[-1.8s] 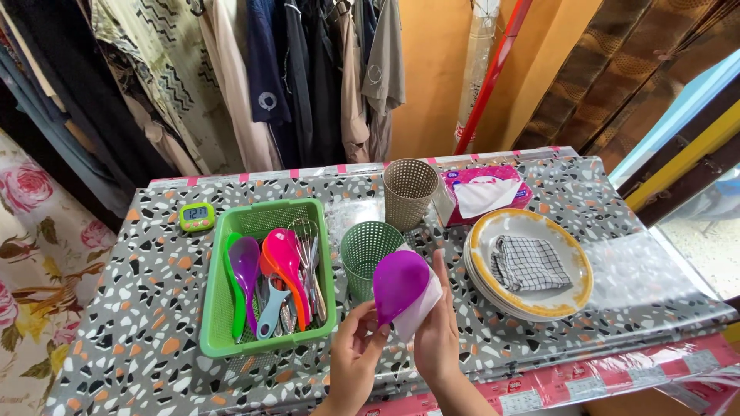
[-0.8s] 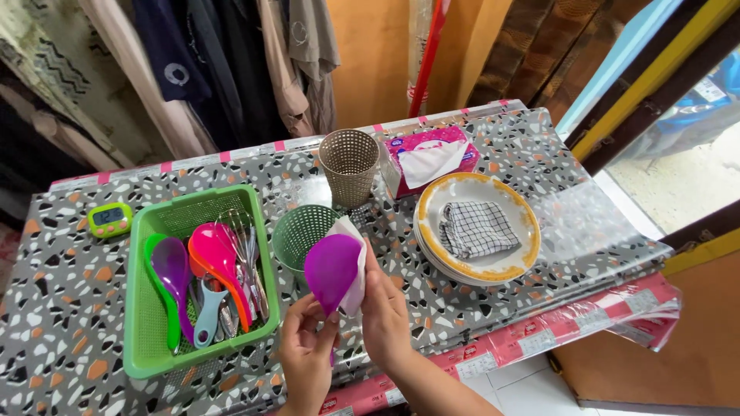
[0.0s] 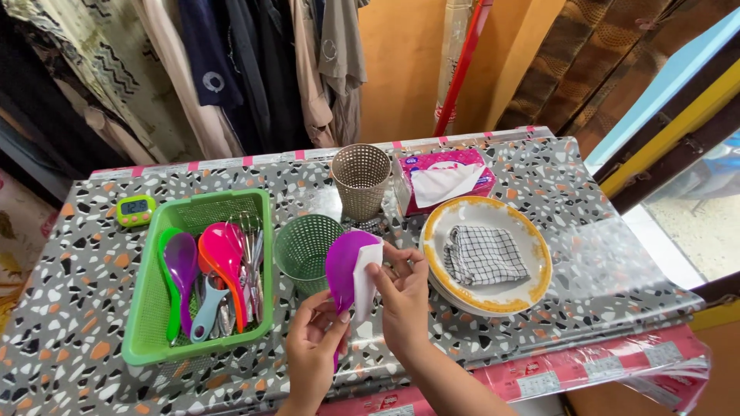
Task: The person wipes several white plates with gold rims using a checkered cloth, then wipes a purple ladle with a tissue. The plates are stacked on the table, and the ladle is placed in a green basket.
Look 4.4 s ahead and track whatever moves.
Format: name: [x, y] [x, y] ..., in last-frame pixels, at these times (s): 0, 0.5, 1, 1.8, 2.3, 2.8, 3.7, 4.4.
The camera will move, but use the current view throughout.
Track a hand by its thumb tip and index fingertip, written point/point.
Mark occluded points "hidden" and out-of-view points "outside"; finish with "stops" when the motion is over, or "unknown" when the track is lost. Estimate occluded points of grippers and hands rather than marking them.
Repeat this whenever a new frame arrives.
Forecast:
purple plastic ladle: [343, 287] [368, 290] [372, 283] [367, 285] [353, 290] [341, 292] [335, 295] [331, 289]
white tissue: [367, 277] [402, 258] [399, 278] [411, 266] [391, 263] [370, 283] [356, 274] [363, 269]
left hand: [346, 320]/[334, 294] [374, 323]/[362, 299] [380, 312]/[363, 292] [370, 316]/[357, 291] [347, 320]/[339, 294] [329, 322]/[328, 296] [334, 325]/[332, 299] [334, 321]/[328, 295]
right hand: [374, 272]/[396, 256] [415, 265]/[402, 234] [407, 273]/[398, 248] [408, 291]/[401, 259] [379, 295]/[386, 242] [379, 273]/[368, 241] [345, 286]/[379, 262] [358, 283]/[360, 264]

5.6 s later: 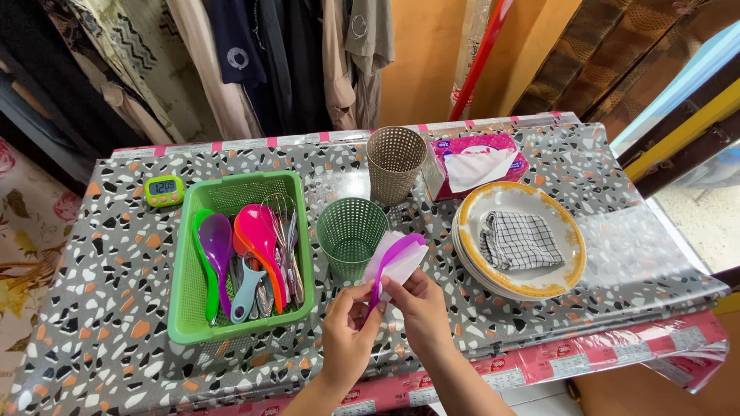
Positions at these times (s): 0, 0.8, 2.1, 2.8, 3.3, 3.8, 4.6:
purple plastic ladle: [383, 270] [363, 291] [359, 285] [351, 278] [348, 272] [351, 283] [341, 280]
white tissue: [400, 261] [395, 249] [404, 243] [389, 263] [378, 267] [404, 257] [388, 268]
left hand: [385, 308]/[378, 286] [348, 314]/[352, 291] [351, 310]/[349, 289] [342, 313]/[349, 282] [336, 311]/[344, 281] [339, 313]/[346, 285] [314, 309]/[339, 284]
right hand: [388, 284]/[386, 272] [393, 267]/[388, 245] [384, 259]/[434, 257] [349, 326]/[356, 273] [340, 334]/[344, 285] [349, 309]/[372, 248] [331, 336]/[357, 271]

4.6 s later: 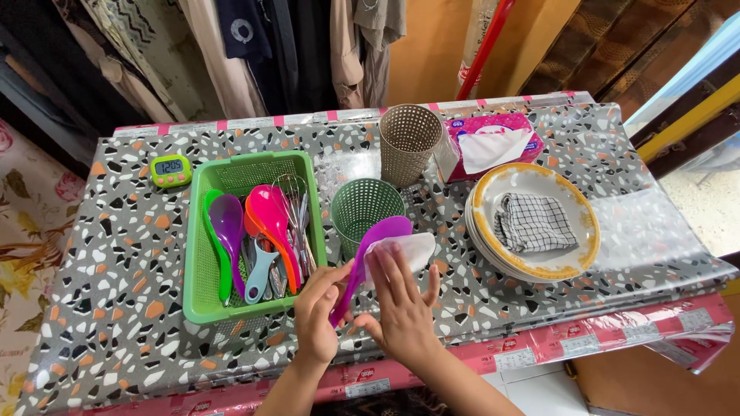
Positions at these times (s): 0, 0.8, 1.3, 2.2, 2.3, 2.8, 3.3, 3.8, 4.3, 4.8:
purple plastic ladle: [358, 263] [359, 260] [372, 265] [375, 270] [368, 271] [360, 269] [358, 272] [378, 264] [360, 255] [359, 270]
white tissue: [406, 252] [402, 249] [422, 236] [429, 244] [420, 249] [404, 247] [397, 265] [412, 235] [400, 267] [390, 252]
left hand: [332, 292]/[356, 267] [352, 301]/[355, 267] [372, 290]/[372, 267] [373, 298]/[375, 271] [368, 299]/[370, 271] [360, 297]/[362, 269] [361, 325]/[358, 272] [375, 295]/[371, 265] [356, 279]/[368, 264] [361, 296]/[376, 291]
right hand: [350, 319]/[374, 254] [356, 322]/[365, 248] [377, 306]/[391, 233] [371, 298]/[401, 231] [371, 317]/[389, 240] [357, 315]/[375, 236] [365, 349]/[360, 266] [379, 277]/[410, 221] [401, 293]/[403, 246] [365, 316]/[367, 240]

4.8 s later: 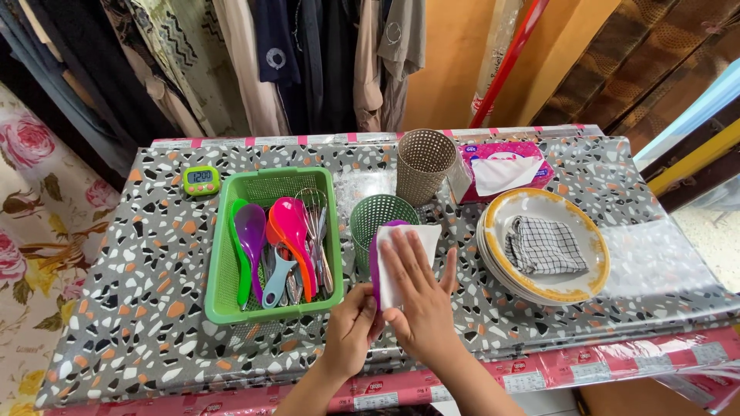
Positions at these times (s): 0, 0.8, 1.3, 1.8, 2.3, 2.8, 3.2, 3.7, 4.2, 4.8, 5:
purple plastic ladle: [375, 275] [385, 268] [373, 258] [381, 279] [380, 253] [373, 273] [376, 275] [367, 265] [388, 287] [378, 285] [379, 280]
white tissue: [407, 255] [418, 262] [388, 273] [407, 246] [395, 270] [398, 270] [412, 262] [392, 286] [418, 260] [407, 260] [409, 268]
left hand: [376, 300]/[390, 296] [381, 306]/[391, 289] [361, 302]/[373, 286] [376, 305]/[389, 296] [369, 311]/[375, 298] [366, 300]/[379, 295] [372, 303]/[387, 295] [361, 297]/[373, 290] [387, 312]/[398, 309] [378, 306]/[390, 299] [369, 307]/[380, 308]
right hand: [382, 313]/[385, 244] [368, 325]/[398, 252] [356, 347]/[374, 272] [382, 309]/[391, 233] [364, 348]/[366, 269] [382, 343]/[386, 263] [404, 325]/[391, 246] [366, 359]/[369, 283] [409, 314]/[395, 246] [398, 313]/[386, 247] [415, 296]/[407, 237]

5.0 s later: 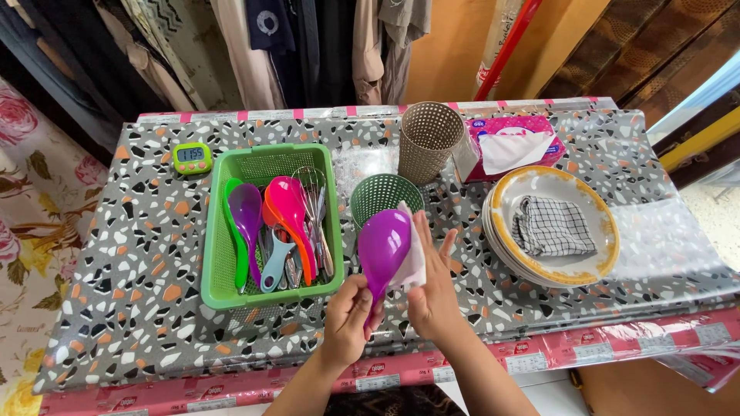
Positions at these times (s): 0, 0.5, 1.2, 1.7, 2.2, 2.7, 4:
purple plastic ladle: [379, 265] [381, 265] [353, 250] [358, 252] [359, 254] [361, 256] [343, 250]
white tissue: [412, 254] [409, 251] [371, 311] [368, 294] [378, 295] [372, 302] [368, 325]
left hand: [369, 293]/[381, 293] [374, 290]/[388, 289] [352, 282]/[358, 273] [361, 280]/[364, 271] [361, 286]/[362, 272] [365, 286]/[362, 271] [353, 280]/[349, 264]
right hand: [418, 284]/[409, 221] [402, 306]/[409, 230] [393, 337]/[369, 278] [369, 318]/[371, 266] [384, 301]/[381, 292] [373, 303]/[372, 290] [370, 313]/[367, 311]

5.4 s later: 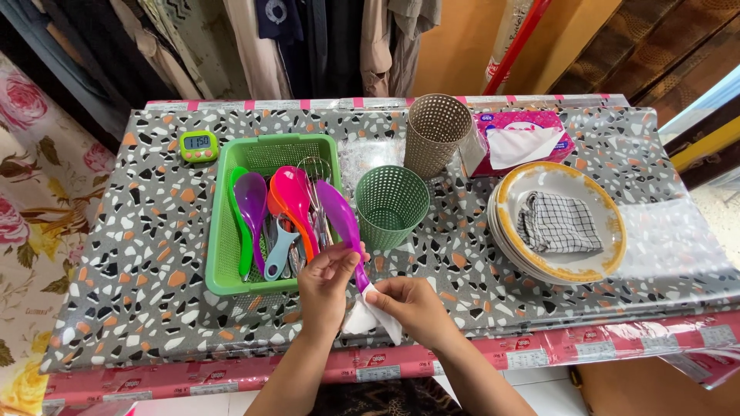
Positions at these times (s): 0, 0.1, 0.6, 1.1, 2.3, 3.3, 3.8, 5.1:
purple plastic ladle: [349, 233] [362, 238] [339, 237] [315, 231] [386, 253] [378, 250] [362, 242] [389, 246]
white tissue: [371, 315] [374, 309] [370, 321] [384, 317] [424, 223] [426, 213] [394, 238] [433, 201]
left hand: [358, 259]/[357, 249] [370, 268]/[368, 252] [352, 263]/[307, 232] [327, 257]/[302, 225] [386, 292]/[384, 247] [371, 290]/[374, 249] [367, 283]/[362, 244] [381, 289]/[383, 246]
right hand: [371, 299]/[367, 303] [371, 289]/[366, 294] [370, 302]/[364, 303] [385, 299]/[380, 301] [395, 278]/[406, 218] [374, 280]/[393, 217] [349, 318]/[363, 260] [407, 239]/[413, 212]

